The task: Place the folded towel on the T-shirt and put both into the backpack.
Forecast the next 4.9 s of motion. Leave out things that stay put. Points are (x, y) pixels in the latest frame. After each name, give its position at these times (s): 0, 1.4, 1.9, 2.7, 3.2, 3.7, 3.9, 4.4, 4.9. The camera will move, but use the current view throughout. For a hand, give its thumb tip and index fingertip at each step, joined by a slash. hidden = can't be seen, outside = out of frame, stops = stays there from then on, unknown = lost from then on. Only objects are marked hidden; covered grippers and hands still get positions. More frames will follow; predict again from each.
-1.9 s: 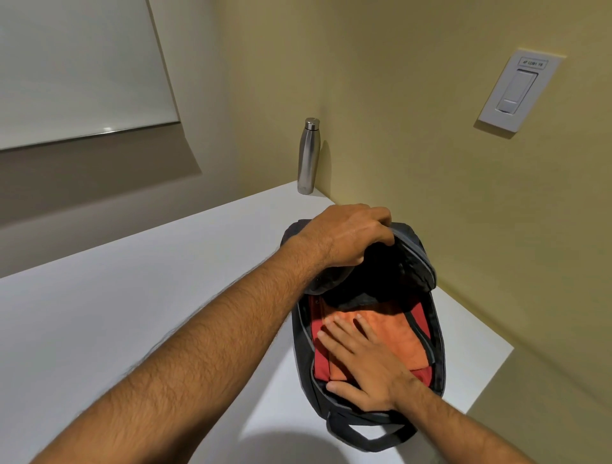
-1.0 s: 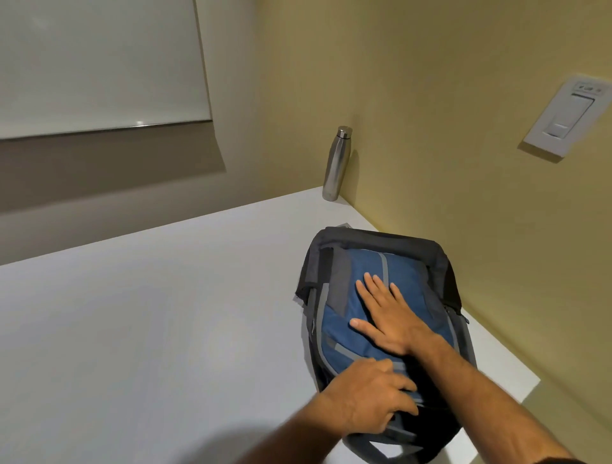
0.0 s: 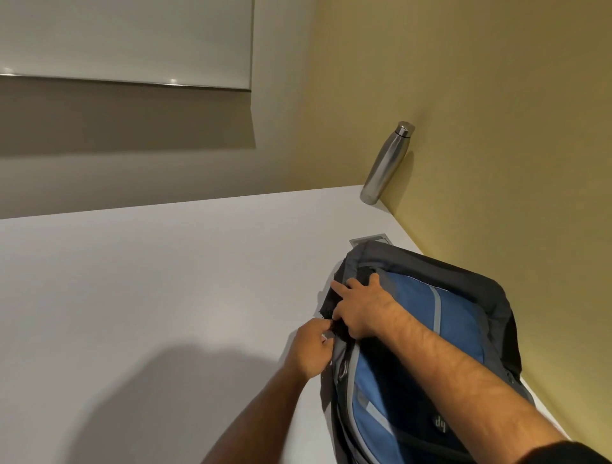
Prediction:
blue and black backpack: (426, 359) (425, 359) (427, 362) (431, 380) (432, 383) (434, 385) (433, 386) (431, 394) (437, 408)
left hand: (331, 334)/(338, 336) (318, 347)/(315, 349) (307, 382)/(311, 380) (314, 407)/(315, 405) (329, 376)/(328, 388) (328, 381)/(329, 394) (331, 380)/(325, 390) (326, 377)/(320, 395) (361, 402)/(368, 402)
right hand: (349, 325)/(339, 314) (352, 306)/(341, 301) (351, 311)/(340, 302) (320, 405)/(320, 389) (328, 439)/(330, 431) (339, 451)/(338, 442) outside outside outside

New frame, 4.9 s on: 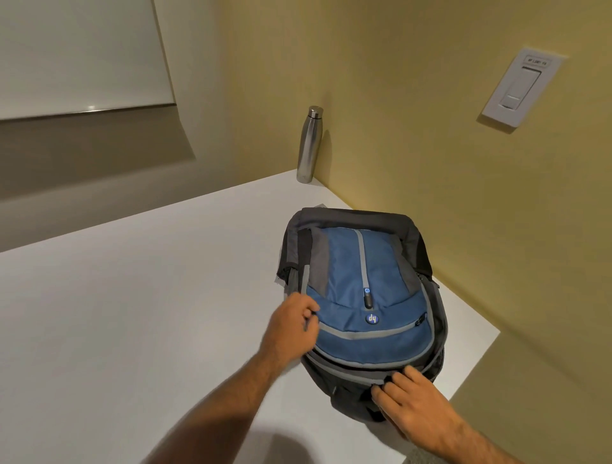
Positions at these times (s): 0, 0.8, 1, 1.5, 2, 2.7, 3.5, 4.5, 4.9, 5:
left hand: (310, 315)/(315, 312) (368, 377)/(365, 370) (366, 376)/(363, 377) (364, 377)/(363, 381) (437, 357)/(422, 355) (442, 341)/(438, 335) (432, 340)/(433, 339) (432, 325)/(434, 329) (296, 316)/(305, 285) (298, 337)/(302, 295)
right hand: (383, 392)/(381, 387) (386, 402)/(384, 400) (401, 401)/(396, 400) (453, 370)/(449, 363) (456, 351)/(453, 344) (457, 346)/(453, 338) (447, 293)/(442, 290) (448, 309)/(434, 293) (431, 341)/(431, 298) (426, 343)/(423, 299)

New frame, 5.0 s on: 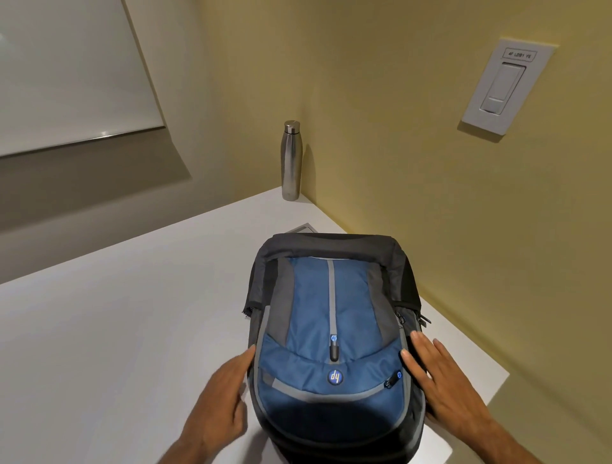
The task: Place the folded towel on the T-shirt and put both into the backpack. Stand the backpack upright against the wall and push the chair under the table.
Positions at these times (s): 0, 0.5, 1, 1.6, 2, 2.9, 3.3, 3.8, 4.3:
blue and black backpack: (335, 342) (337, 341) (375, 321) (431, 289) (451, 278) (484, 283) (484, 289) (477, 293) (477, 293)
left hand: (253, 391)/(256, 344) (273, 392)/(264, 338) (272, 304)/(249, 257) (351, 243)/(337, 222) (382, 227)/(372, 217) (432, 223)/(415, 203) (439, 248)/(416, 205) (504, 431)/(459, 305) outside
right hand: (409, 395)/(402, 344) (411, 364)/(397, 347) (463, 330)/(462, 301) (520, 306)/(545, 286) (530, 318)/(543, 291) (549, 305)/(597, 290) (569, 316)/outside outside unknown

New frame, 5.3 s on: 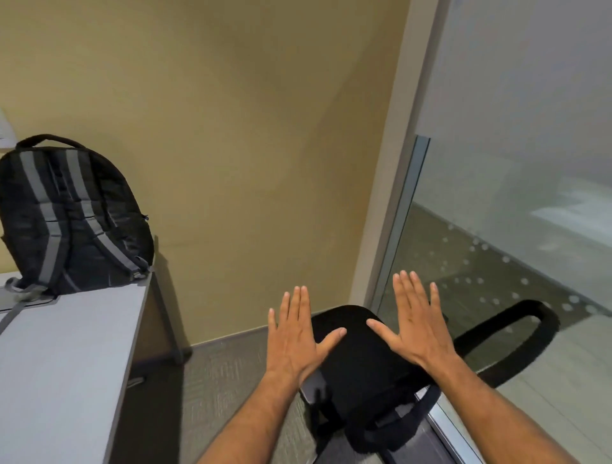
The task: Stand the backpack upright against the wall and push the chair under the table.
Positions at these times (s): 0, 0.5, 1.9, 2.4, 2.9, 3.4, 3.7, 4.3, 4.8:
black office chair: (392, 383) (392, 383) (404, 370) (399, 372) (387, 373) (346, 382) (315, 394) (262, 408) (230, 417)
left hand: (346, 328)/(304, 287) (503, 363)/(440, 312) (518, 365)/(456, 370) (507, 370)/(444, 372) (494, 375)/(432, 378) (450, 380)/(394, 393) (418, 386)/(364, 406) (359, 376)/(319, 413) (318, 354)/(287, 399)
right hand: (375, 319)/(403, 278) (509, 345)/(506, 304) (514, 348)/(516, 352) (506, 349)/(500, 353) (494, 354)/(483, 355) (438, 357)/(437, 357) (405, 362)/(403, 358) (337, 354)/(339, 347) (295, 341)/(296, 335)

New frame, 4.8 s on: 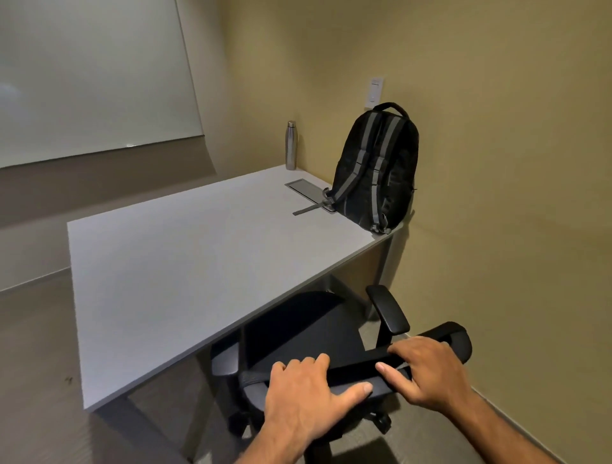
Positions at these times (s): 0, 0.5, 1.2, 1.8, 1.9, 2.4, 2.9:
black office chair: (330, 365) (359, 343) (327, 303) (303, 286) (304, 284) (306, 278) (310, 273)
left hand: (374, 385)/(328, 379) (392, 340)/(346, 346) (336, 293)/(300, 300) (315, 273)/(285, 285) (316, 272)/(285, 284) (319, 264)/(287, 278) (322, 262)/(291, 275)
right hand: (379, 356)/(397, 363) (384, 323)/(408, 327) (334, 283)/(357, 289) (317, 262)/(333, 269) (317, 260)/(331, 267) (317, 254)/(326, 259) (321, 250)/(329, 256)

